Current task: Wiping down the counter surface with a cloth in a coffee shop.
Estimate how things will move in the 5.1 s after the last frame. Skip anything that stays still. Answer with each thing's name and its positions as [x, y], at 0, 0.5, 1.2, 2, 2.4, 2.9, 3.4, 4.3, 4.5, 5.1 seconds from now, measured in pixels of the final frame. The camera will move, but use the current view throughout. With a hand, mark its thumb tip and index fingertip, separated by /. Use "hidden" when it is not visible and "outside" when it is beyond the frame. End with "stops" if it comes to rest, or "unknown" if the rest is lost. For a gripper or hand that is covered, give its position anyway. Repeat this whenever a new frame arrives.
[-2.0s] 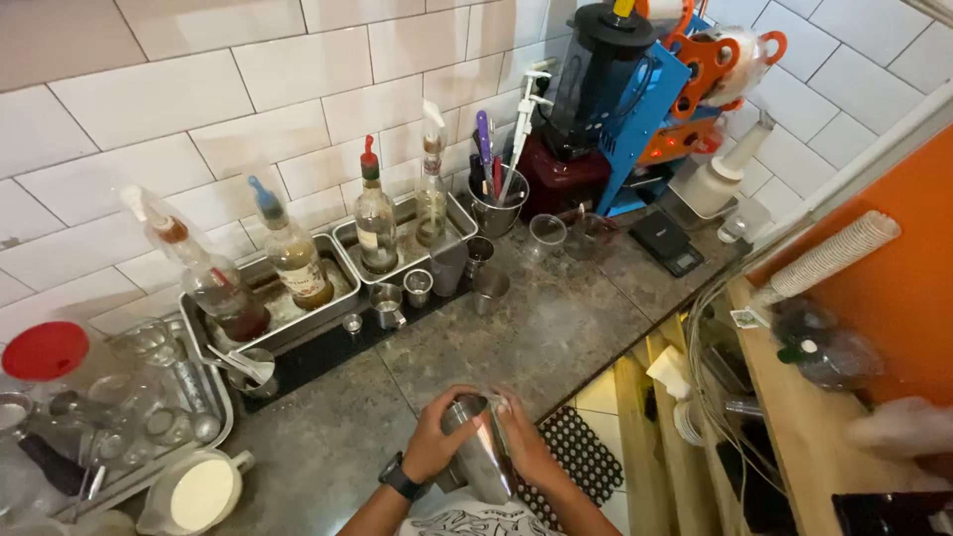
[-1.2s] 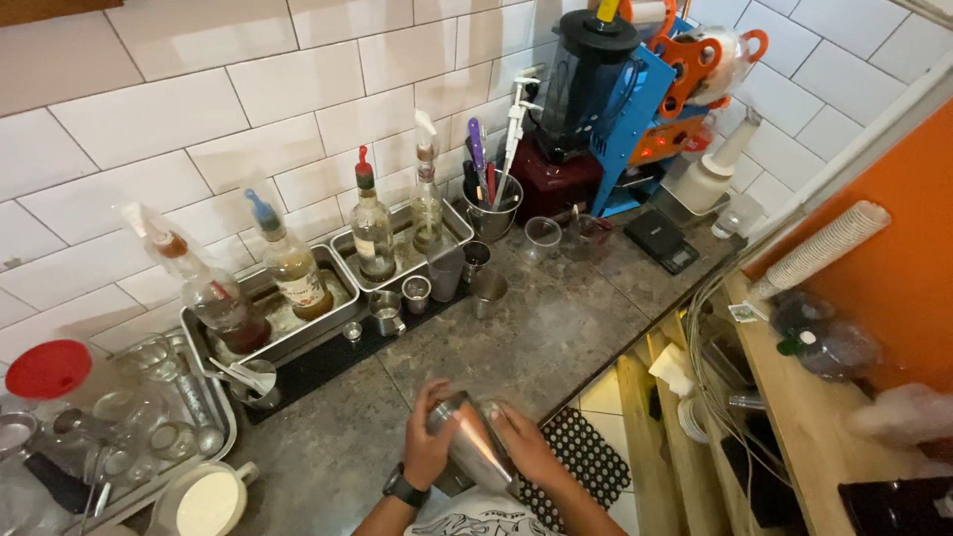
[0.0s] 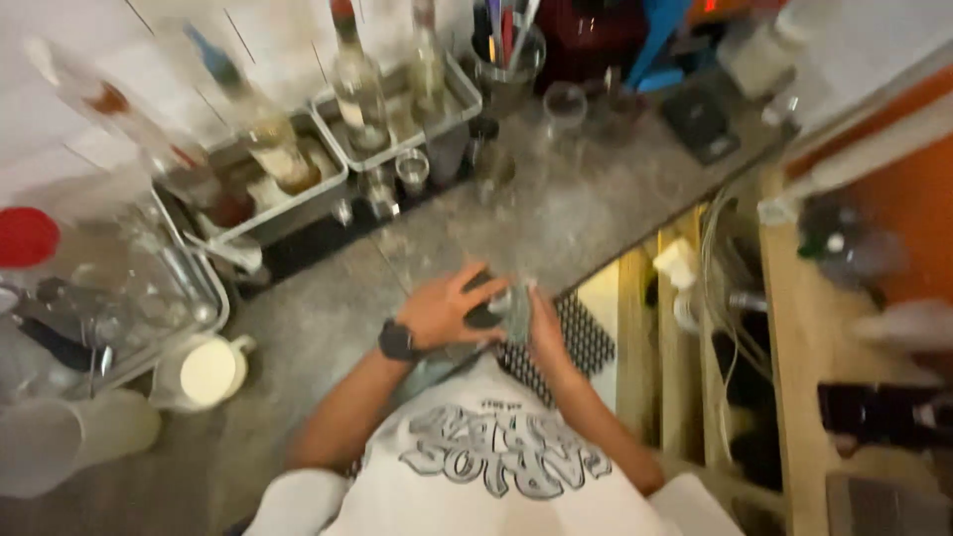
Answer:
large steel shaker tin: [488, 305] [519, 302] [521, 303] [542, 306] [546, 304] [539, 293] [541, 304] [554, 319] [534, 295] [542, 306]
gray-green checked cloth: [515, 313] [535, 318] hidden hidden hidden [557, 302] hidden hidden [548, 309] [554, 319]
left hand: [500, 335]/[508, 276] [510, 318]/[541, 261] [513, 304]/[544, 265] [538, 328]/[564, 272] [538, 322]/[563, 274] [530, 309]/[555, 255] [538, 323]/[560, 272] [550, 336]/[588, 284] [526, 317]/[549, 262] [530, 319]/[559, 274]
right hand: [524, 269]/[530, 276] [549, 270]/[535, 268] [553, 283]/[536, 281] [600, 302]/[577, 294] [567, 278]/[544, 268] [579, 284]/[554, 267] [571, 287]/[544, 276] [568, 283]/[539, 273] [565, 285]/[539, 279] [574, 293]/[546, 279]

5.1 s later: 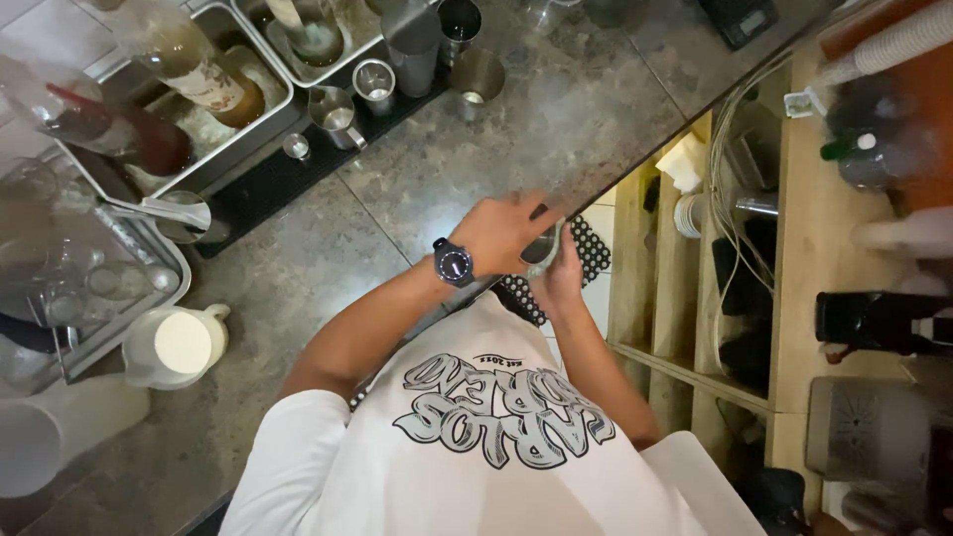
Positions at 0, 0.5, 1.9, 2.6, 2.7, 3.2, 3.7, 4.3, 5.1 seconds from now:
large steel shaker tin: [536, 243] [543, 252] [523, 235] [510, 236] [505, 238] [513, 235] [525, 244] [524, 270] [509, 254]
gray-green checked cloth: [549, 256] hidden [537, 262] [548, 246] [552, 217] [558, 224] [552, 226] [542, 246] [533, 250]
left hand: [524, 258]/[555, 207] [531, 265]/[563, 217] [520, 256]/[488, 193] [502, 250]/[477, 217] [502, 261]/[471, 213] [514, 258]/[488, 210] [522, 267]/[518, 208] [526, 244]/[524, 220] [499, 213]/[500, 196]
right hand: [573, 227]/[541, 211] [567, 222]/[540, 211] [588, 229]/[547, 215] [563, 206]/[554, 202] [544, 214]/[539, 220] [533, 219]/[566, 210] [563, 208]/[539, 212] [537, 258]/[532, 233] [532, 261]/[524, 226]

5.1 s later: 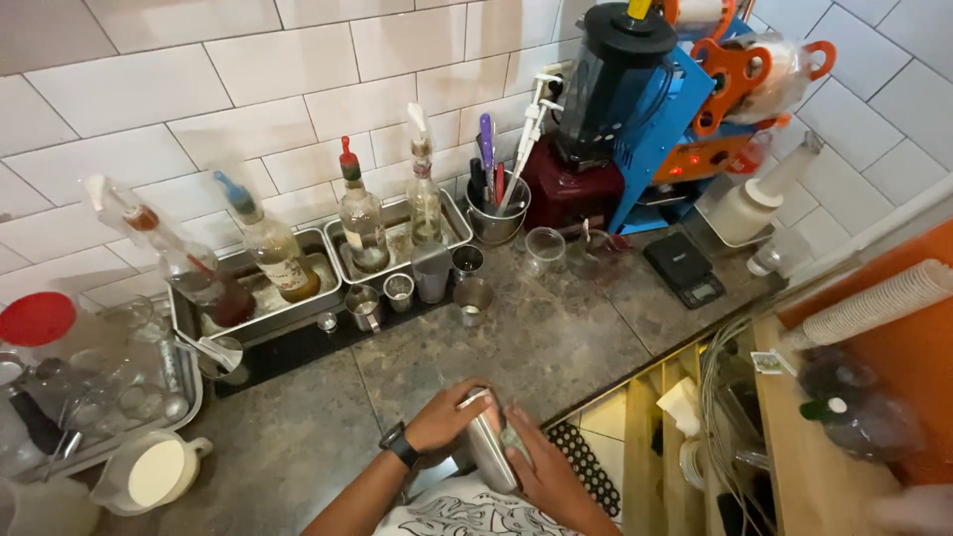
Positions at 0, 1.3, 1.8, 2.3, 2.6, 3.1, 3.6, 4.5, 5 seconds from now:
large steel shaker tin: [490, 441] [485, 427] [494, 429] [484, 423] [489, 427] [485, 429] [478, 432] [519, 415] [517, 404]
gray-green checked cloth: [512, 439] [516, 434] [513, 409] [510, 417] [501, 382] [489, 402] [496, 416] [558, 435] [562, 416]
left hand: [484, 400]/[489, 386] [472, 397]/[469, 369] [486, 400]/[482, 368] [476, 392]/[470, 391] [478, 394]/[470, 401] [467, 381]/[475, 388] [454, 392]/[465, 394] [492, 394]/[484, 356] [490, 400]/[470, 376]
right hand: [509, 449]/[507, 416] [513, 398]/[493, 410] [515, 375]/[497, 383] [501, 419]/[511, 405] [502, 380]/[502, 363] [487, 405]/[475, 369] [493, 423]/[491, 379] [574, 410]/[554, 406] [571, 410]/[574, 381]

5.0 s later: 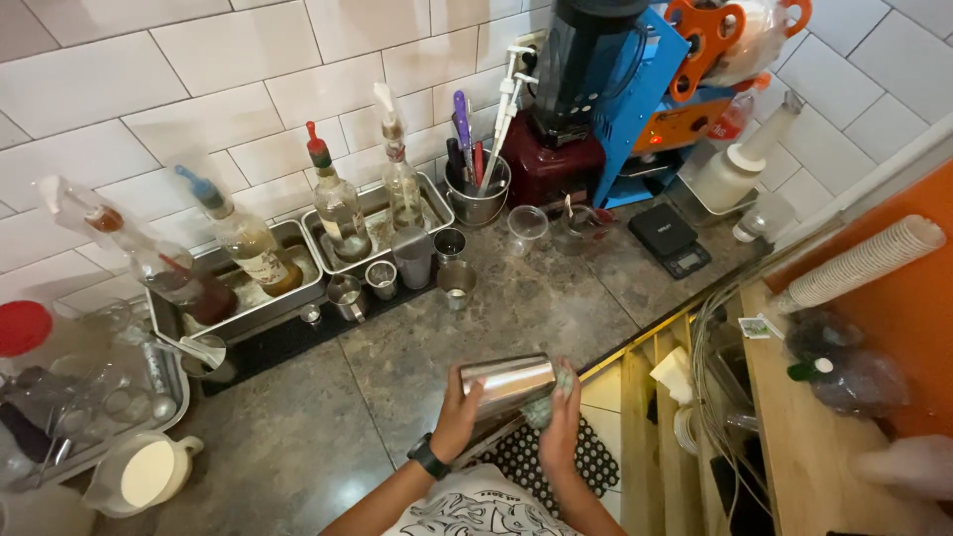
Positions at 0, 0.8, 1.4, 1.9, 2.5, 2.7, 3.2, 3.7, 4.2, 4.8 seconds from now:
large steel shaker tin: [506, 384] [495, 365] [492, 370] [483, 389] [472, 387] [453, 378] [408, 318] [412, 303] stops
gray-green checked cloth: [551, 395] [526, 360] [512, 344] [514, 400] [496, 434] [488, 443] [500, 419] [520, 422] [492, 414] [490, 419]
left hand: [479, 382]/[459, 359] [497, 400]/[482, 365] [497, 412]/[478, 349] [493, 424]/[485, 360] [495, 395]/[460, 354] [477, 384]/[449, 348] [436, 333]/[396, 299] [440, 314]/[396, 288] [471, 394]/[477, 396] [457, 395]/[463, 393]
right hand: [559, 388]/[562, 360] [527, 363]/[526, 339] [496, 380]/[491, 349] [510, 367]/[500, 359] [498, 395]/[488, 392] [471, 397]/[478, 410] [488, 406]/[496, 397] [523, 405]/[521, 399] [500, 398]/[499, 397] [502, 405]/[516, 410]

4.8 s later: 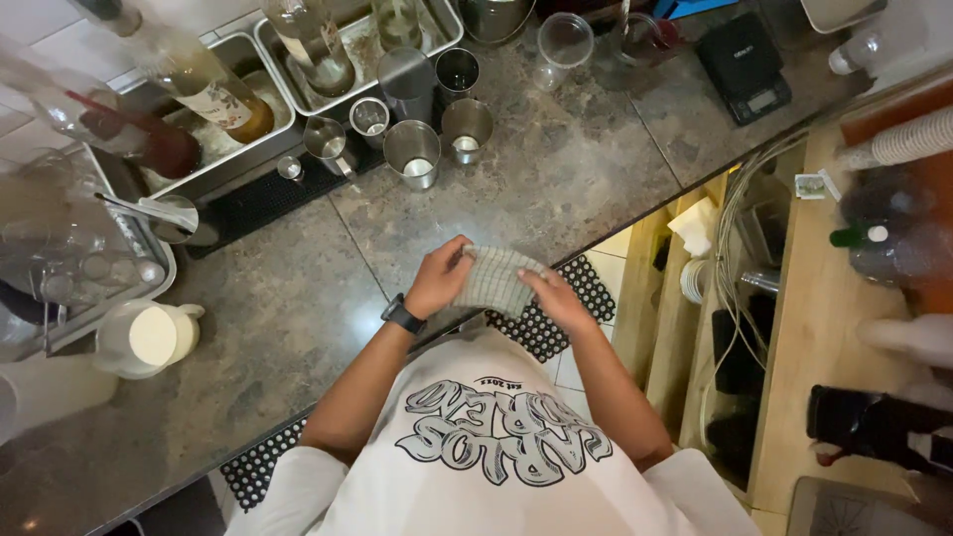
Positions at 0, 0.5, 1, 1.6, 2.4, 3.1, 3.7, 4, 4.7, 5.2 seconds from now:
gray-green checked cloth: [499, 280] [502, 270] [542, 187] [627, 163] [577, 206] [575, 211] [581, 209] [490, 252] [521, 204] [522, 202]
left hand: [465, 255]/[471, 253] [482, 255]/[486, 250] [450, 236]/[437, 221] [460, 251]/[453, 219] [454, 247]/[455, 219] [452, 244]/[455, 218] [458, 254]/[450, 220] [447, 252]/[451, 225] [518, 242]/[518, 211] [523, 231]/[520, 202]
right hand: [513, 266]/[525, 268] [519, 245]/[519, 265] [563, 221]/[549, 189] [609, 155]/[628, 127] [549, 205]/[549, 197] [551, 214]/[569, 193] [552, 212]/[564, 183] [462, 270]/[453, 238] [542, 153]/[529, 144] outside

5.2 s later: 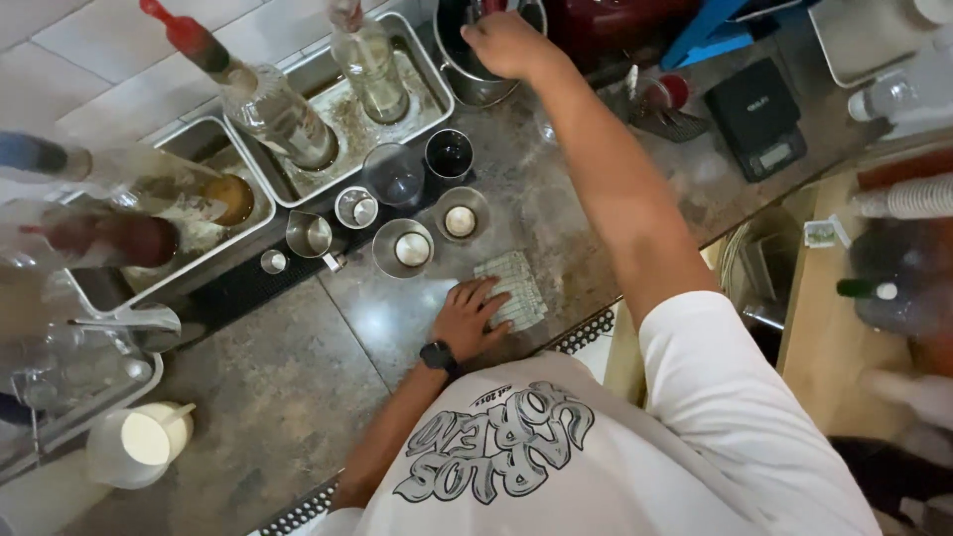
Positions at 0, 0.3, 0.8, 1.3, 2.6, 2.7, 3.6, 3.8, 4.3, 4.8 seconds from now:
gray-green checked cloth: [511, 290] [506, 288] [512, 289] [508, 290] [591, 272] [591, 245] [521, 274] [552, 246] [512, 190] [548, 215]
small steel shaker cup: [462, 214] [462, 214] [462, 214] [462, 214] [462, 214] [462, 214] [464, 219] [460, 221] [443, 231] [443, 239]
left hand: [511, 320]/[508, 291] [508, 318]/[504, 288] [510, 320]/[507, 292] [482, 316]/[481, 292] [452, 320]/[447, 296] [449, 319]/[447, 297] [479, 257]/[489, 214] [473, 257]/[487, 218] [464, 258]/[467, 217] [466, 259]/[466, 220]
right hand: [470, 29]/[484, 49] [466, 53]/[482, 58] [516, 167]/[521, 175] [490, 307]/[489, 284] [565, 262]/[574, 241] [562, 258]/[573, 224] [504, 299]/[505, 265] [527, 265]/[536, 229] [488, 214]/[494, 177] [526, 235]/[535, 195]

